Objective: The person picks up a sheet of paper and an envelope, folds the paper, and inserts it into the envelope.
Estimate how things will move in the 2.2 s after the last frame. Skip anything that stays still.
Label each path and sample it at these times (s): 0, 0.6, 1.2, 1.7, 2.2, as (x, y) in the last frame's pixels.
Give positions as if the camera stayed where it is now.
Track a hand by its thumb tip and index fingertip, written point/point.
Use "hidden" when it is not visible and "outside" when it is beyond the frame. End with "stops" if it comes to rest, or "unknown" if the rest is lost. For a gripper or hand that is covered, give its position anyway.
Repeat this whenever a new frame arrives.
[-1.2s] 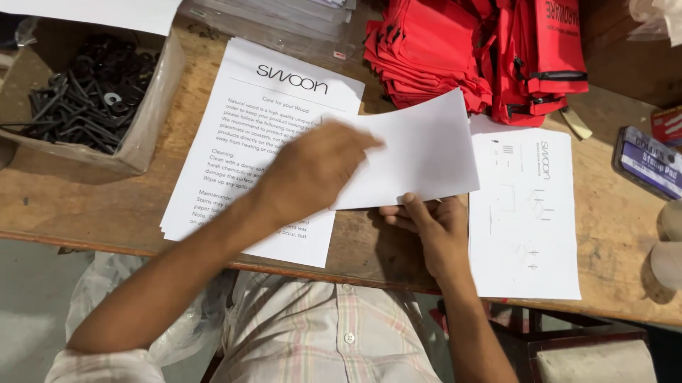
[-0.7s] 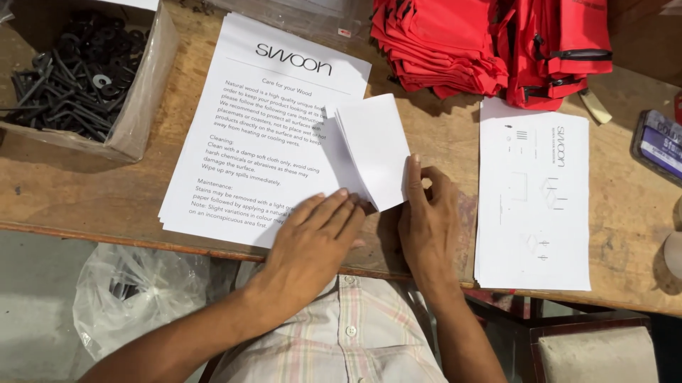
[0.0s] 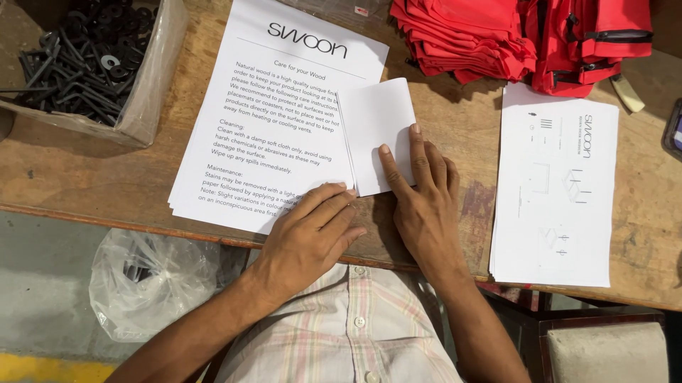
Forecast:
left hand: (360, 234)/(353, 211) (366, 233)/(367, 202) (374, 215)/(374, 192) stops
right hand: (397, 186)/(383, 150) (387, 190)/(376, 152) (438, 186)/(449, 142) (408, 198)/(408, 171) (383, 133)/(393, 97)

